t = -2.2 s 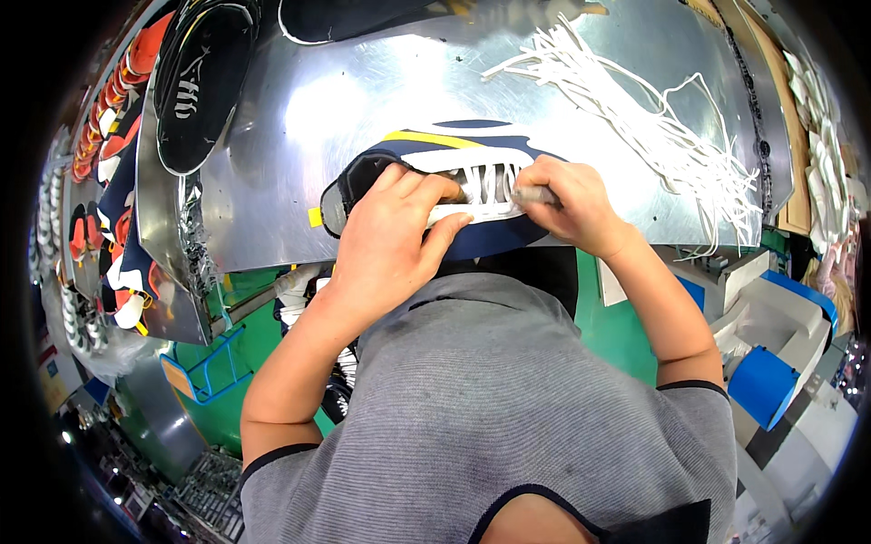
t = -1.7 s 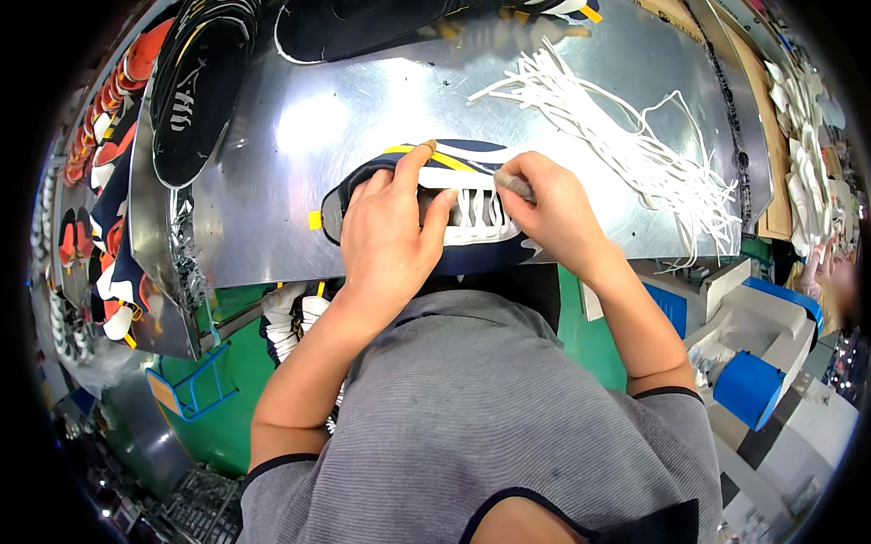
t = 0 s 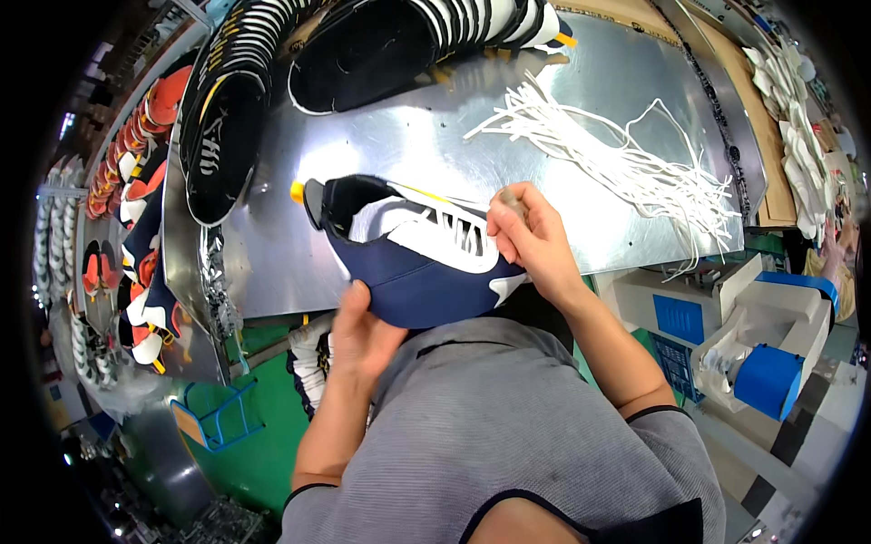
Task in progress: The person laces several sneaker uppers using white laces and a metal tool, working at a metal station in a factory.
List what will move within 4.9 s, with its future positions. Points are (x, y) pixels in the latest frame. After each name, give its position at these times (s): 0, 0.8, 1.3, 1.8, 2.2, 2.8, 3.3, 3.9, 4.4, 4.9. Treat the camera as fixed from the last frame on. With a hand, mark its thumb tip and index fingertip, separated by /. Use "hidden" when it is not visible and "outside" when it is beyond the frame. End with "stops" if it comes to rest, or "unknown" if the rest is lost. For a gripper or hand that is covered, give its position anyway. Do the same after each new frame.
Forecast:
navy, white and yellow sneaker upper: (415, 256) (229, 153) stops
navy, white and yellow sneaker upper: (365, 57) (365, 57) (341, 56) (440, 176) (440, 176) (424, 208) (415, 209) (423, 207) (411, 228) (405, 201)
white shoelace: hidden (468, 93) (591, 7) (621, 280) (562, 255) (492, 230) (496, 212) (483, 223) (478, 244) (460, 245)
metal lacing awl: (512, 203) (482, 97) (664, 36) (759, 239) (642, 218) (516, 209) (519, 191) (505, 215) (492, 221) hidden
left hand: (354, 281)/(380, 250) (332, 95)/(291, 84) (277, 102)/(266, 98) (540, 273)/(562, 250) (361, 514)/(629, 328) (443, 186)/(407, 190) (449, 170)/(477, 199) (454, 204)/(462, 197) (460, 231)/(455, 205) (428, 225)/(431, 204)
right hand: (494, 207)/(494, 210) (460, 103)/(470, 100) (598, 29)/outside (746, 239)/(736, 244) (814, 436)/(813, 432) (491, 209)/(486, 206) (497, 185)/(489, 189) (491, 216)/(490, 217) (493, 225)/(496, 221) (504, 186)/(512, 157)

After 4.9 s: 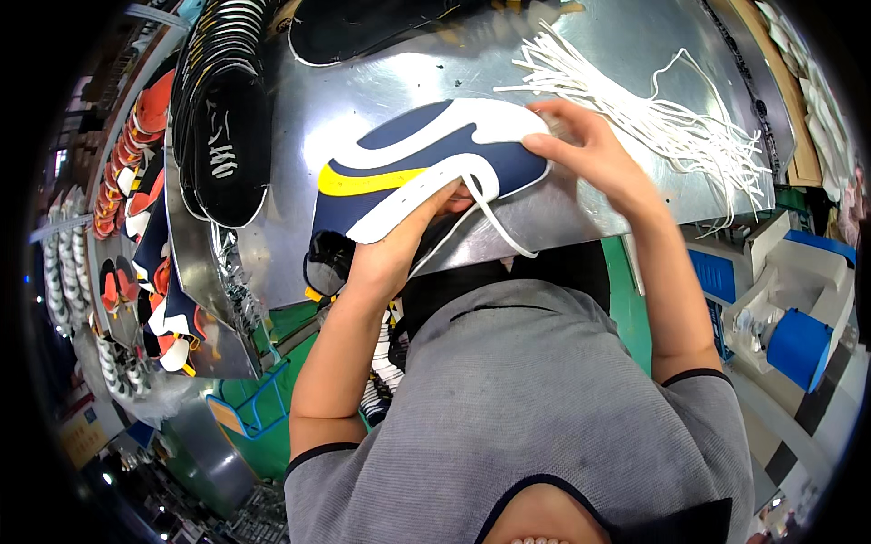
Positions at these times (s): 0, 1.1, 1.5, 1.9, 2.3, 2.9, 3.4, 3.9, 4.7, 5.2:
navy, white and yellow sneaker upper: (422, 170) (446, 103) (438, 177) (437, 177) (448, 174) (451, 182) (441, 179) (433, 190) (475, 187) (497, 146)
white shoelace: (487, 211) (549, 194) (515, 181) (506, 165) (503, 145) (489, 144) (486, 233) (481, 224) (338, 210) (570, 197)
metal lacing awl: hidden (622, 310) (536, 131) (537, 122) (517, 192) (543, 165) (563, 143) (564, 159) (602, 156) (635, 143)
left hand: (450, 193)/(450, 169) (435, 139)/(417, 115) (450, 191)/(446, 168) (489, 177)/(464, 181) (485, 166)/(460, 175) (478, 193)/(485, 171) (456, 227)/(455, 213) (449, 204)/(445, 203) (163, 246)/(164, 250) (534, 306)/(543, 292)
right hand: (530, 143)/(533, 112) (598, 322)/(617, 322) (494, 137)/(505, 159) (504, 114)/(503, 128) (516, 192)/(523, 196) (493, 190)/(504, 172) (515, 173)/(545, 137) (516, 174)/(546, 159) (564, 164)/(581, 159) (595, 128)/(594, 129)

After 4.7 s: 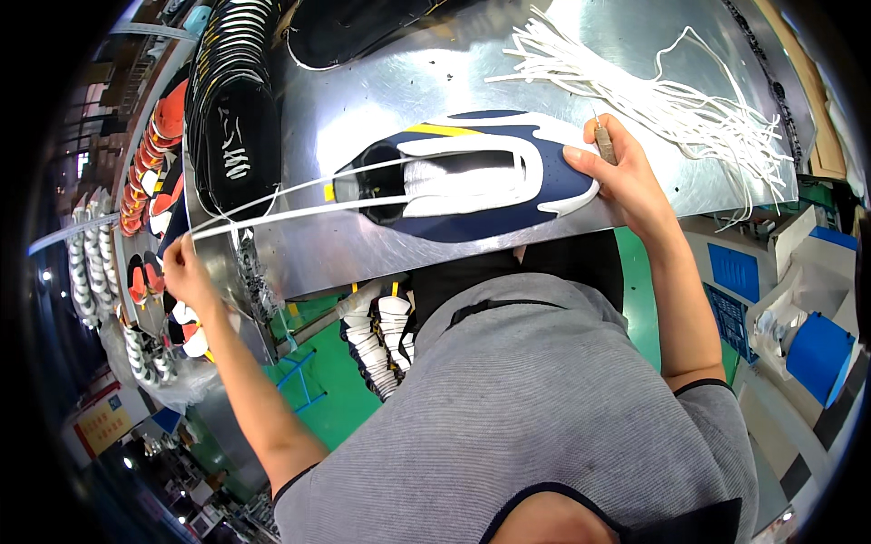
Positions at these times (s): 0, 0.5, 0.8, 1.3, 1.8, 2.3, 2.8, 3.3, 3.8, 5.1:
navy, white and yellow sneaker upper: (463, 177) (468, 134) (468, 134) (466, 167) (470, 163) (471, 172) (467, 171) (467, 173) (464, 175) (473, 169)
white shoelace: (354, 201) (547, 183) (520, 173) (520, 178) (524, 193) (514, 201) (500, 192) (512, 171) (502, 164) (509, 151)
metal lacing awl: (604, 143) (633, 126) (563, 149) (549, 139) (562, 160) hidden hidden hidden hidden hidden
left hand: (186, 236)/(187, 239) (508, 296)/(516, 282) (496, 137)/(493, 125) (494, 126)/(491, 147) (497, 154)/(480, 135) (481, 164)/(482, 165) (477, 162)/(480, 163) (490, 160)/(480, 137) (473, 162)/(466, 140) (483, 198)/(473, 186)
right hand: (564, 152)/(584, 146) (589, 112)/(590, 114) (515, 156)/(509, 149) (512, 145)/(522, 123) (537, 159)/(541, 151) (510, 156)/(517, 141) (500, 163)/(503, 151) (503, 129)/(501, 114) (499, 129)/(498, 113) (543, 170)/(538, 146)

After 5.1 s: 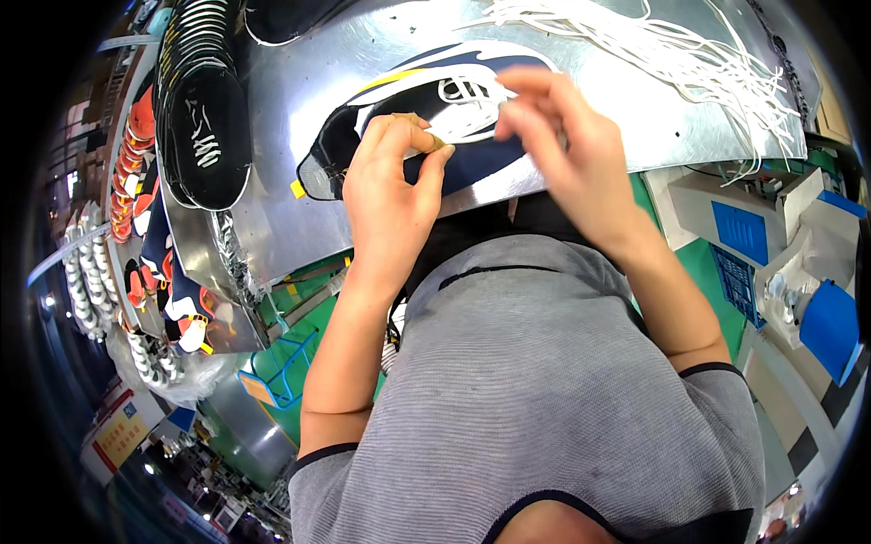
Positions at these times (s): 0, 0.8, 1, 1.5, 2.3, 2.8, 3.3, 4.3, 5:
navy, white and yellow sneaker upper: (429, 120) (419, 119) (422, 127) (430, 138) (437, 159) (436, 168) (436, 157) (422, 111) (379, 48)
white shoelace: (470, 95) (468, 116) (469, 118) (485, 186) (472, 153) (485, 178) (478, 182) (485, 122) (463, 65)
metal lacing awl: hidden (486, 139) (485, 143) (482, 151) (501, 111) (517, 140) hidden hidden (521, 85)
left hand: (449, 152)/(436, 141) (461, 156)/(449, 139) (457, 171)/(450, 156) (455, 196)/(457, 185) (451, 143)/(420, 108) (466, 153)/(432, 121) (460, 167)/(441, 128) (450, 135)/(431, 127) (425, 103)/(400, 91)
right hand: (511, 112)/(505, 87) (480, 139)/(485, 135) (477, 148)/(486, 143) (476, 160)/(475, 148) (468, 114)/(468, 105) (490, 155)/(478, 134) (479, 154)/(489, 135) (550, 212)/(540, 191) (465, 104)/(469, 107)

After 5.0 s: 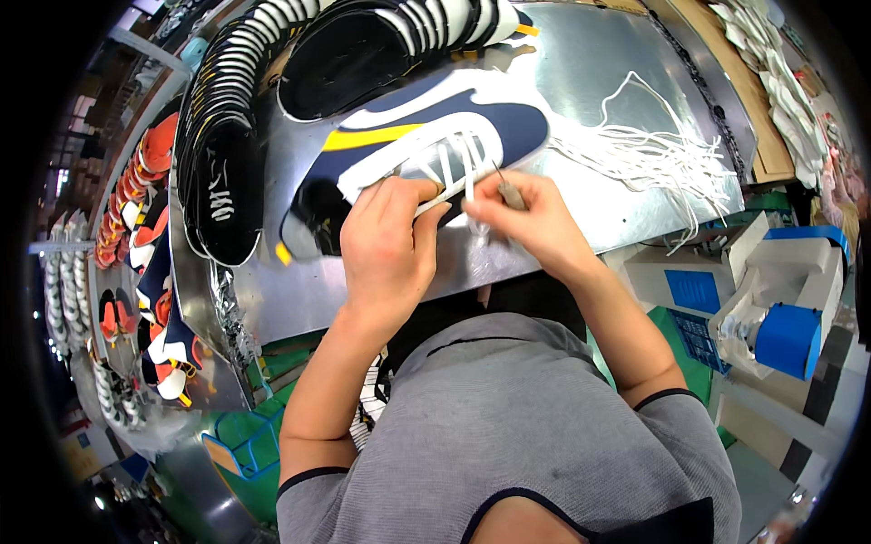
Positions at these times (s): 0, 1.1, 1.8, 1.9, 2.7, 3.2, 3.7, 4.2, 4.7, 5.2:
navy, white and yellow sneaker upper: (415, 156) (425, 214) (426, 213) (426, 214) (440, 215) (431, 229) (453, 217) (436, 233) (432, 229) (436, 235)
white shoelace: (470, 177) (477, 202) (479, 200) (480, 203) (467, 220) (474, 256) (503, 212) (472, 237) (471, 238) (466, 247)
metal lacing awl: (510, 194) (519, 204) (510, 195) (513, 198) (546, 246) (473, 221) (478, 206) (482, 190) (511, 219) (525, 208)
left hand: (442, 206)/(429, 195) (461, 248)/(449, 209) (471, 234)/(453, 216) (469, 234)/(450, 216) (457, 248)/(449, 243) (451, 254)/(452, 248) (470, 256)/(467, 244) (460, 216)/(425, 192) (457, 222)/(434, 191) (447, 231)/(436, 192)
right hand: (470, 209)/(470, 210) (476, 197)/(485, 187) (480, 193)/(496, 180) (483, 196)/(501, 181) (520, 256)/(530, 236) (473, 240)/(477, 223) (676, 47)/(658, 16) (457, 200)/(456, 191) (485, 218)/(492, 214) (466, 214)/(469, 203)

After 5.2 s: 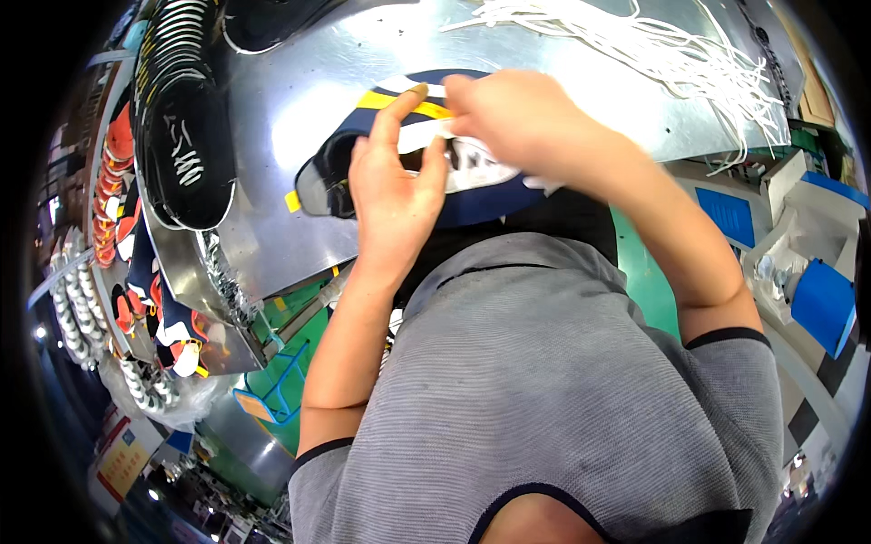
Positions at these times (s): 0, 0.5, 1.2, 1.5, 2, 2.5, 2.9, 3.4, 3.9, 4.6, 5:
navy, white and yellow sneaker upper: (429, 150) (437, 136) (441, 128) (434, 118) (425, 129) (426, 121) (426, 122) (440, 158) (443, 154) (204, 218) (202, 198)
white shoelace: (470, 160) (471, 123) (454, 128) (460, 119) (443, 116) (450, 105) (441, 108) (471, 151) (475, 151) (259, 174) (198, 192)
metal lacing awl: (543, 108) (560, 95) (502, 156) (531, 165) (505, 119) (505, 161) (499, 124) (491, 83) (513, 83) hidden hidden
left hand: (442, 143)/(423, 96) (447, 148)/(436, 95) (426, 110)/(418, 83) (417, 92)/(402, 73) (423, 166)/(408, 136) (444, 150)/(414, 137) (444, 165)/(440, 146) (408, 182)/(435, 187) (328, 236)/(315, 206) (220, 184)/(204, 178) (238, 119)/(199, 126)
right hand: (465, 120)/(469, 106) (524, 88)/(530, 70) (464, 163)/(449, 150) (488, 169)/(478, 152) (455, 126)/(462, 130) (486, 159)/(496, 156) (456, 142)/(468, 146) (465, 86)/(465, 73) (479, 83)/(481, 68) (526, 22)/(522, 8) (516, 27)/(514, 17)

